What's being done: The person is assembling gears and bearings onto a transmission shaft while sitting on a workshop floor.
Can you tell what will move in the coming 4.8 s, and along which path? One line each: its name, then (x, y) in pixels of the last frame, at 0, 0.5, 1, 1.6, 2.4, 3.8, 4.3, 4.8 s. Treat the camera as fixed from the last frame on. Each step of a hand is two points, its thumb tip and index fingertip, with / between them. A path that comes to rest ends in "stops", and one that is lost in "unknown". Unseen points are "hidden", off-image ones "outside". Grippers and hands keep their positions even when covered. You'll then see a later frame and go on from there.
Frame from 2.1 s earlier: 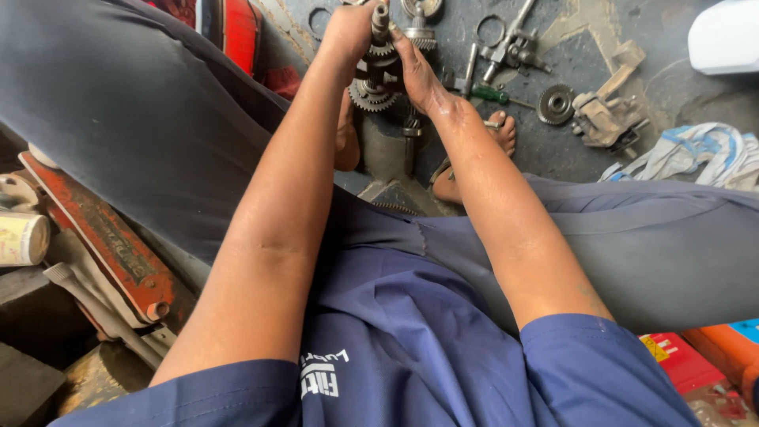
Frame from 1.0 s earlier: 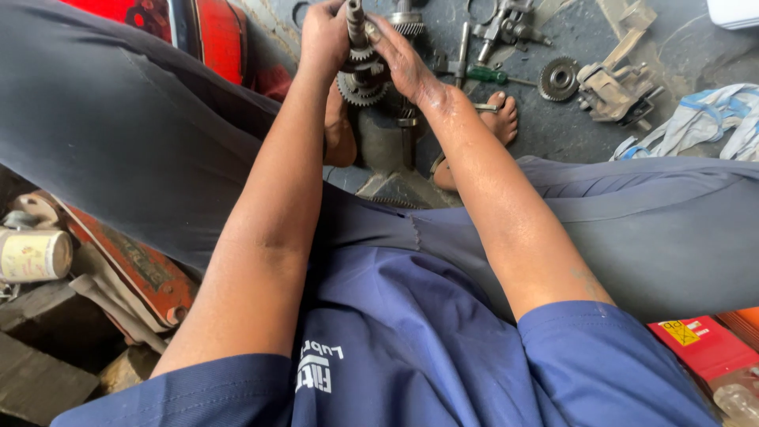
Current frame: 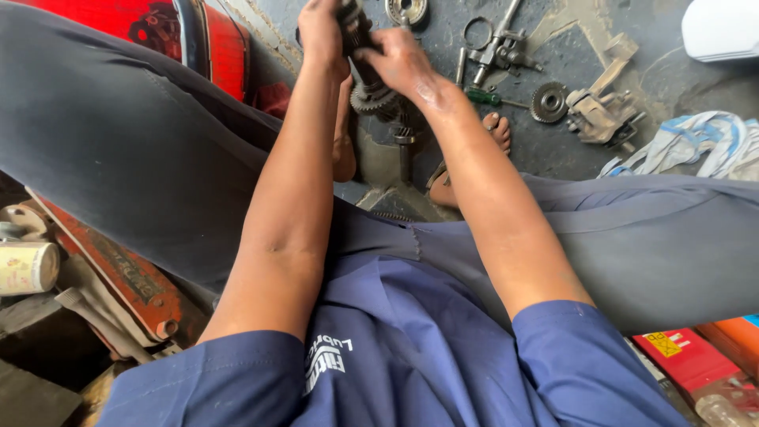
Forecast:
splined transmission shaft with large gear: (365, 65) (412, 9) outside (417, 4) (406, 8) (419, 21) stops
small helical gear with toothed ring: (353, 26) outside outside outside outside hidden outside outside
right hand: (358, 52)/(358, 44) (502, 118)/(455, 10) (563, 43)/(485, 21) (533, 41)/(460, 29) (515, 34)/(457, 34) (517, 53)/(453, 39) (525, 62)/(465, 45) (530, 62)/(467, 46)

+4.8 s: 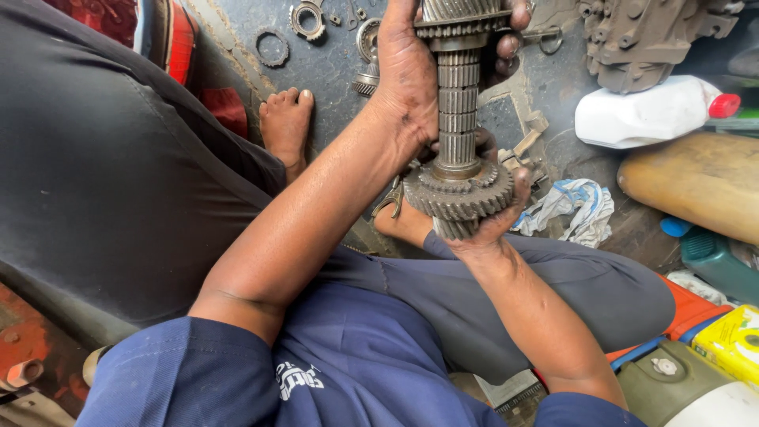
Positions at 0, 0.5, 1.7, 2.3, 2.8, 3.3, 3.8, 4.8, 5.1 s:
splined transmission shaft with large gear: (458, 113) (490, 158) (369, 185) (405, 163) (413, 153) (446, 131) (467, 119) (437, 76) (459, 69)
small helical gear with toothed ring: (460, 20) (526, 111) hidden outside outside outside (482, 17) outside outside
left hand: outside outside/(568, 86) unknown
right hand: (534, 171)/(479, 134) (534, 255)/(469, 238) (409, 273)/(388, 266) (455, 254)/(420, 244) (463, 238)/(428, 228) (507, 213)/(450, 202) (544, 201)/(469, 175) (491, 156)/(467, 119) (521, 155)/(491, 116)

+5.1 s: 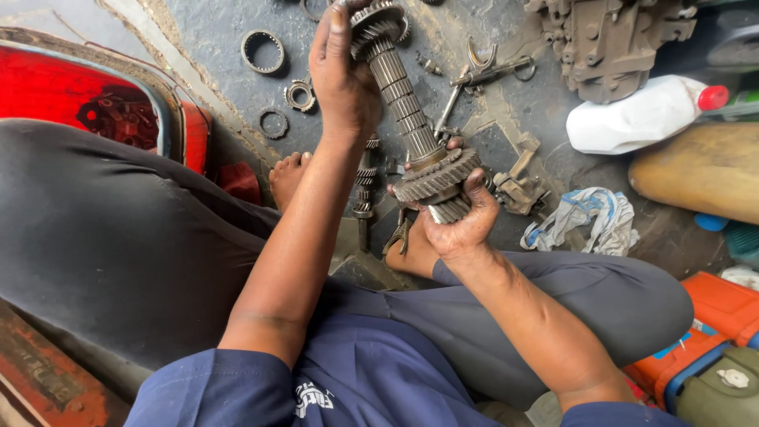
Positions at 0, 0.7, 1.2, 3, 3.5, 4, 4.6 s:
splined transmission shaft with large gear: (408, 113) (418, 116) (422, 115) (376, 121) (347, 126) (351, 131) (335, 128)
small helical gear with toothed ring: (375, 30) (386, 37) (389, 46) hidden (332, 89) (347, 104) (328, 105)
left hand: (340, 19)/(363, 5) (363, 14)/(378, 11) (363, 18)/(381, 27) unknown
right hand: (481, 174)/(451, 144) (492, 168)/(463, 145) (514, 145)/(474, 137) (446, 144)/(400, 128) (394, 105)/(374, 95) (366, 117)/(342, 106) (355, 118)/(334, 107)

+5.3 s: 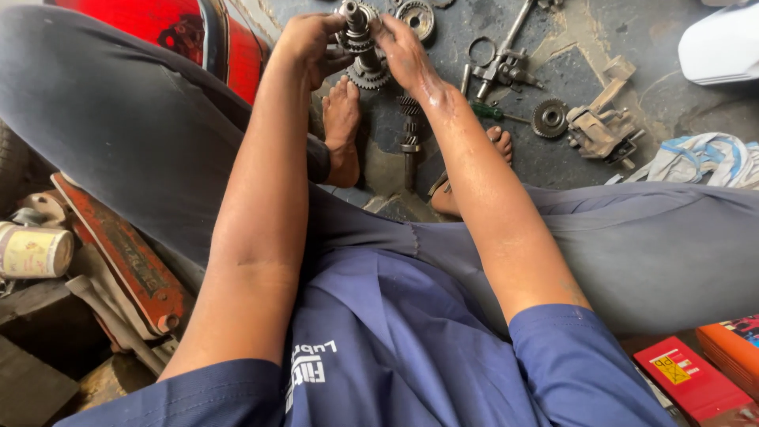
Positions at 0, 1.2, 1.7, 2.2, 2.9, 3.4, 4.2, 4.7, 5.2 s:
splined transmission shaft with large gear: (364, 53) (354, 57) (362, 54) (363, 77) (363, 68) (340, 40) (352, 66) (352, 81) (375, 90)
small helical gear with toothed ring: (359, 32) (353, 36) (363, 48) (362, 66) (367, 66) (349, 46) (354, 65) (357, 85) (378, 103)
left hand: (344, 17)/(353, 20) (325, 0)/(350, 35) (336, 9)/(350, 32) (338, 35)/(347, 51) (359, 60)/(364, 32) (339, 28)/(330, 17) (336, 16)/(350, 22) (351, 31)/(361, 50) (378, 52)/(373, 67)
right hand: (370, 26)/(367, 16) (366, 29)/(351, 20) (380, 19)/(350, 20) (374, 38)/(359, 36) (370, 50)/(365, 40) (371, 52)/(368, 27) (357, 128)/(354, 44) (413, 73)/(422, 60) (408, 85)/(422, 80)

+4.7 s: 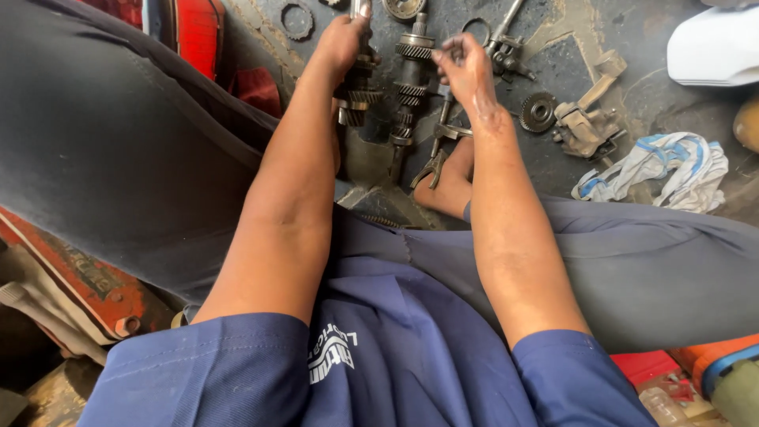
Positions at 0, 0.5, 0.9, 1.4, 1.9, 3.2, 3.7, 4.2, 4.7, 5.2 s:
splined transmission shaft with large gear: (358, 59) (376, 69) (381, 70) (388, 71) (387, 75) (385, 66) (377, 64) (380, 69) stops
small helical gear with toothed ring: (363, 64) (379, 83) (383, 84) (382, 93) (382, 93) (382, 86) (375, 90) (378, 86) stops
left hand: (364, 5)/(370, 25) (384, 29)/(374, 43) (390, 32)/(379, 47) (378, 95)/(378, 66) (374, 97)/(376, 81) (394, 46)/(382, 46) (393, 55)/(385, 50) (386, 55)/(388, 50) (385, 63)/(385, 48) (389, 64)/(386, 44)
right hand: (428, 59)/(436, 45) (417, 69)/(429, 64) (415, 91)/(424, 72) (424, 116)/(421, 89) (427, 107)/(422, 102) unknown

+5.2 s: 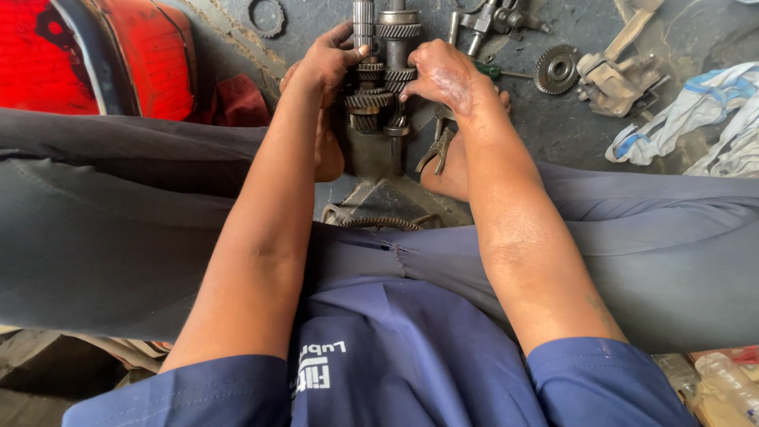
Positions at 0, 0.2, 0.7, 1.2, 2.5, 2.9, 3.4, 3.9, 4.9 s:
splined transmission shaft with large gear: (364, 53) (361, 53) (361, 68) (361, 74) (362, 71) (360, 71) (357, 72) (358, 59) (354, 58)
small helical gear with toothed ring: (369, 71) (365, 68) (364, 77) (365, 79) (365, 84) (363, 84) (360, 91) (361, 87) (358, 94)
countershaft with fixed helical gears: (398, 71) (396, 72) (393, 80) (394, 80) (396, 86) (394, 87) (392, 90) stops
left hand: (369, 48)/(363, 21) (365, 45)/(355, 19) (361, 53)/(366, 30) (366, 61)/(364, 34) (364, 74)/(358, 30) (363, 77)/(357, 31) (360, 82)/(352, 36) (363, 81)/(350, 37) (360, 87)/(349, 44)
right hand: (404, 100)/(411, 64) (400, 102)/(410, 65) (397, 105)/(411, 75) (399, 105)/(408, 70) (410, 91)/(409, 76) (408, 93)/(409, 76) (402, 105)/(405, 83) (408, 98)/(405, 85) (402, 109)/(404, 90)

